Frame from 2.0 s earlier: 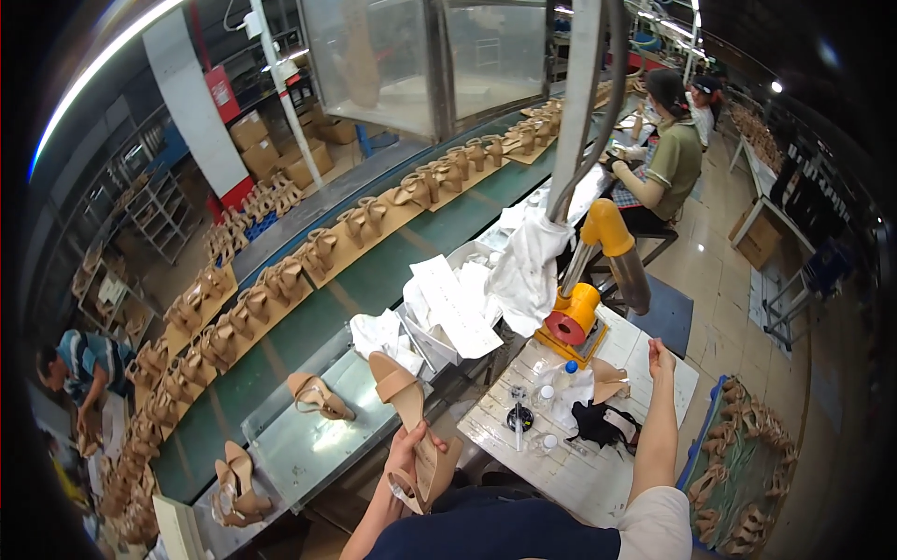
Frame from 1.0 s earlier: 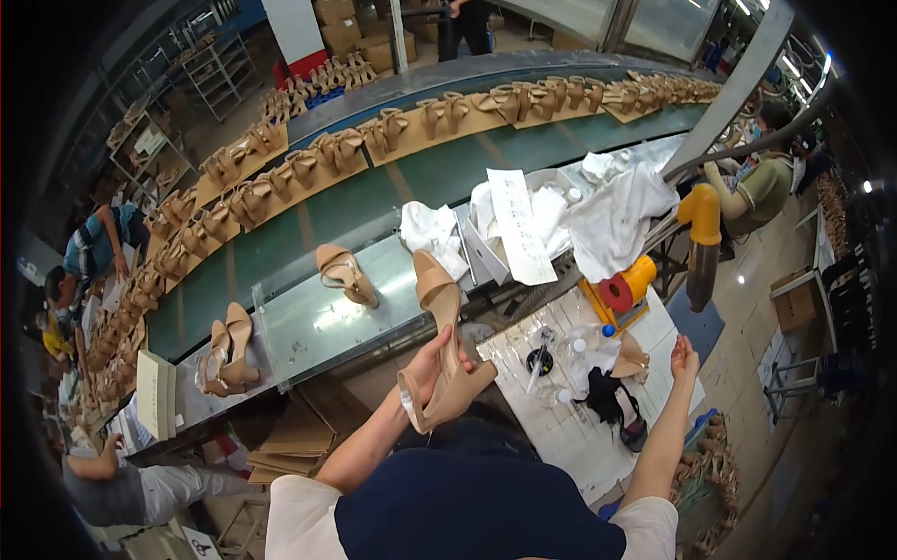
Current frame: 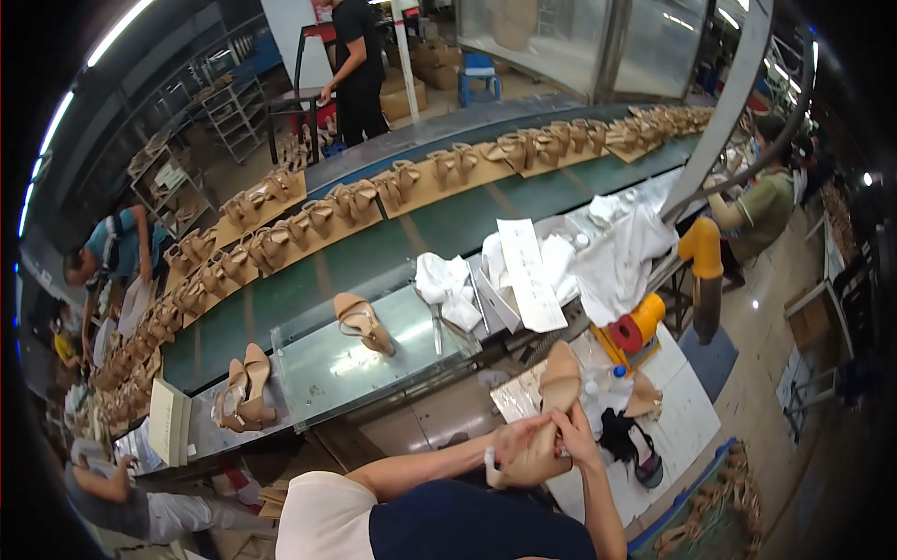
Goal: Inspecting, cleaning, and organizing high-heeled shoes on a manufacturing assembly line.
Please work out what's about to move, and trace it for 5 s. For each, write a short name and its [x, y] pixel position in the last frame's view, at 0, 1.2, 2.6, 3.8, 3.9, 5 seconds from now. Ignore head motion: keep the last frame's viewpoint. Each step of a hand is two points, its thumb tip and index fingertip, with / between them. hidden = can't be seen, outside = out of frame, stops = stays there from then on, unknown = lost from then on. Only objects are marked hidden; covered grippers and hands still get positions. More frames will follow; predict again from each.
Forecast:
beige high-heeled sandal: [547, 420] [707, 391] [706, 380] [646, 386] [633, 381] [407, 449]
left hand: [548, 416]/[562, 434] [478, 404]/[491, 410] [479, 400]/[490, 404] [510, 400]/[511, 385] [515, 400]/[514, 378] [395, 401]/[383, 381]
right hand: [554, 412]/[554, 394] [703, 375]/[713, 371] [698, 355]/[695, 349] [649, 393]/[652, 392] [635, 399]/[637, 398] [406, 427]/[408, 390]

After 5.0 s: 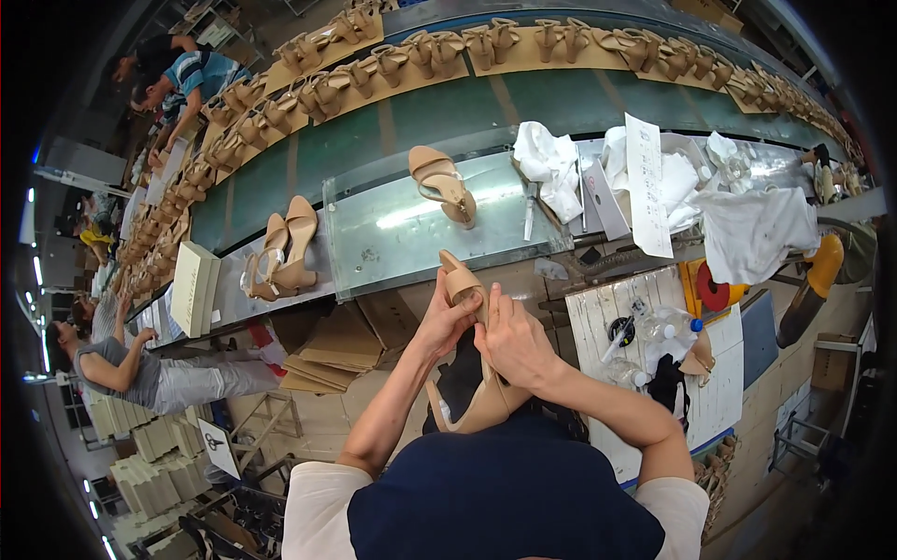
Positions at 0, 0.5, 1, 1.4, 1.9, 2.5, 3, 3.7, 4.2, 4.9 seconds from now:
beige high-heeled sandal: [476, 357] [424, 330] [399, 296] [391, 230] [378, 160] [346, 212] [368, 168] [343, 179] [338, 176] [373, 210]
beige high-heeled sandal: [443, 185] [443, 185] [443, 185] [446, 185] [407, 140] [475, 163] [430, 129] [432, 140] [417, 143] [412, 184]
left hand: [478, 297]/[463, 266] [414, 278]/[411, 258] [404, 301]/[413, 296] [371, 233]/[376, 236] [388, 180]/[366, 170] [345, 213]/[344, 221] [339, 215]/[381, 206] [323, 226]/[361, 210] [319, 225]/[360, 210] [395, 245]/[364, 235]
right hand: [482, 330]/[497, 287] [419, 309]/[426, 268] [457, 242]/[466, 218] [473, 189]/[466, 198] [415, 167]/[429, 146] [495, 164]/[497, 176] [490, 160]/[448, 174] [494, 168]/[458, 179] [484, 170]/[444, 182] [420, 249]/[437, 200]

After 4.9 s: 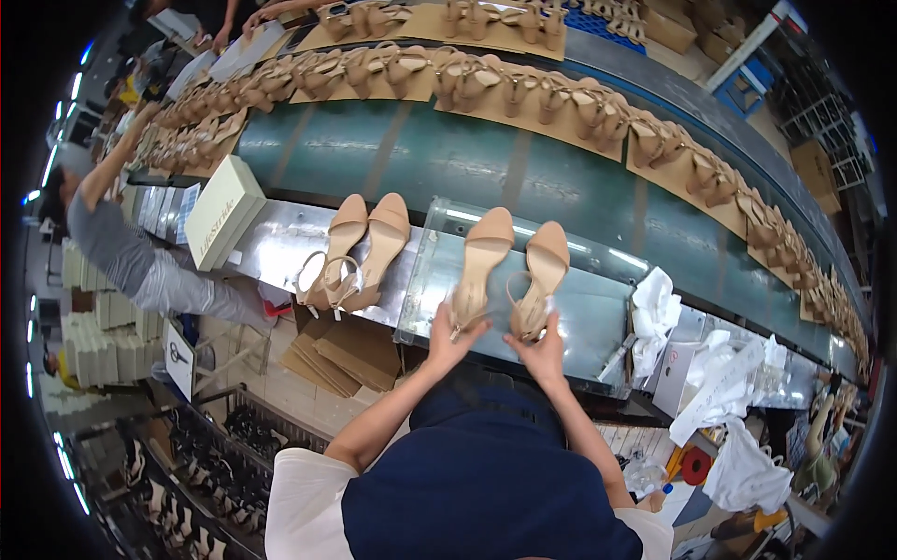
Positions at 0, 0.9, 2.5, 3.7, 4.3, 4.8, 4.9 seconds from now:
beige high-heeled sandal: [540, 280] [514, 281] hidden hidden hidden hidden hidden
left hand: [485, 323]/[455, 289] [486, 313]/[484, 296] [460, 204]/[459, 182] [523, 530]/[535, 523] outside [538, 551]/[542, 545] [524, 539]/[528, 532]
right hand: [508, 341]/[548, 300] [520, 336]/[517, 299] [524, 472]/[545, 471] [425, 527]/[419, 526] outside outside outside

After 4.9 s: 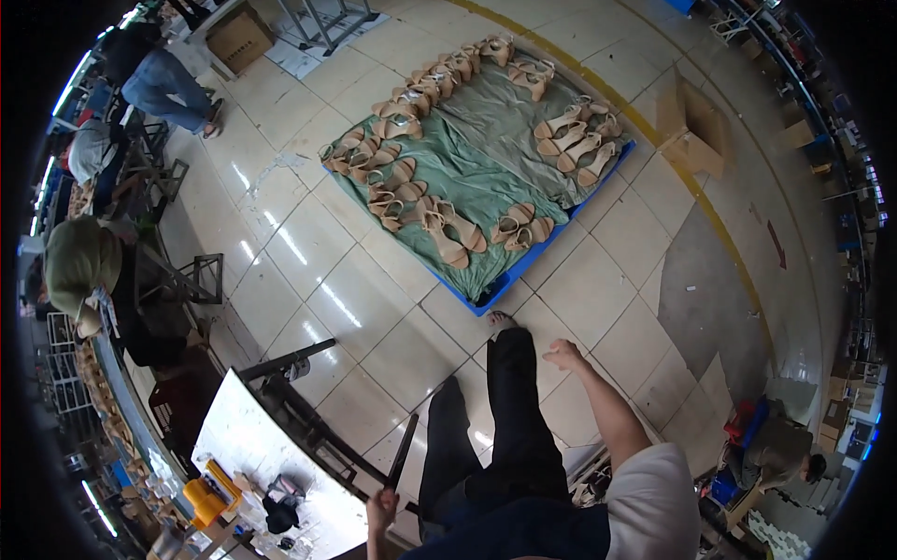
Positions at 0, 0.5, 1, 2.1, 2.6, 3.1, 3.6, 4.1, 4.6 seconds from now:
beige high-heeled sandal: [513, 220] [513, 220] [489, 255] outside outside outside outside outside outside
beige high-heeled sandal: [528, 234] [528, 234] [508, 258] outside outside outside outside outside outside
left hand: [396, 498]/[390, 495] [470, 539]/[478, 542] [495, 506]/[495, 507] outside outside outside outside outside outside
right hand: [542, 359]/[551, 350] [500, 266]/[510, 243] [504, 252]/[507, 254] outside outside outside outside outside outside

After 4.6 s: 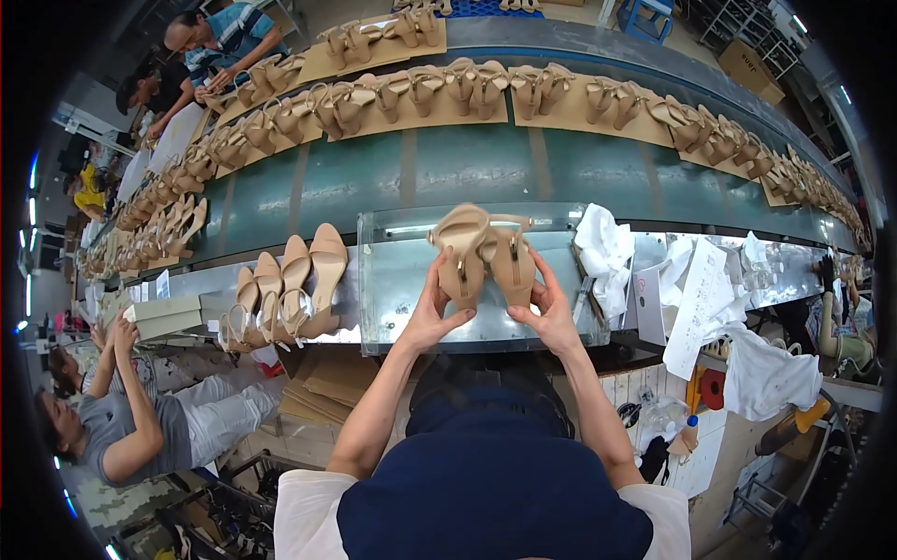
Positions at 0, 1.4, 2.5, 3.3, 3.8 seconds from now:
beige high-heeled sandal: [460, 256] [457, 256] [458, 260] [442, 283] [444, 285]
beige high-heeled sandal: [510, 263] [514, 262] [520, 263] [532, 287] [528, 288]
left hand: [473, 316]/[455, 255] [450, 307]/[450, 268] [453, 306]/[450, 270] [439, 284]/[470, 272] [435, 283]/[473, 271]
right hand: [507, 314]/[533, 253] [512, 298]/[517, 271] [515, 295]/[528, 266] [544, 282]/[504, 277] [545, 278]/[502, 271]

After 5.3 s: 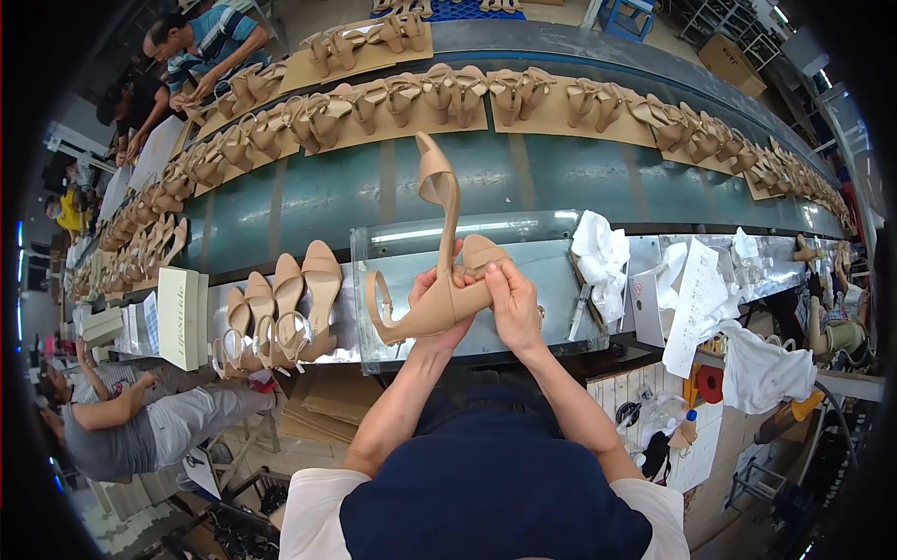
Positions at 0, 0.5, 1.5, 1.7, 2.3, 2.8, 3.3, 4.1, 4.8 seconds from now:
beige high-heeled sandal: [440, 266] [452, 273] [408, 304] [415, 283] [450, 268] [481, 294] [468, 297] [448, 301] [503, 300]
white cleaning cloth: [600, 252] [600, 252] [658, 228] [655, 286] [590, 484] [607, 470] [653, 476] [663, 433] [586, 426]
small clear plastic bottle with white cap: hidden hidden [635, 454] [635, 454] [635, 454] [632, 453] [663, 429] [671, 373] [671, 373]
left hand: [434, 268]/[459, 244] [435, 282]/[463, 258] [403, 292]/[399, 294] [415, 266]/[412, 270] [448, 247]/[447, 246] [483, 275]/[478, 272] unknown
right hand: [486, 274]/[483, 272] [504, 276]/[493, 282] [644, 253]/[651, 244] [657, 348]/[662, 307] [619, 478]/[625, 474] [637, 456]/[634, 448] [675, 451]/[677, 435] [690, 418]/[688, 411] [597, 411]/[623, 418]

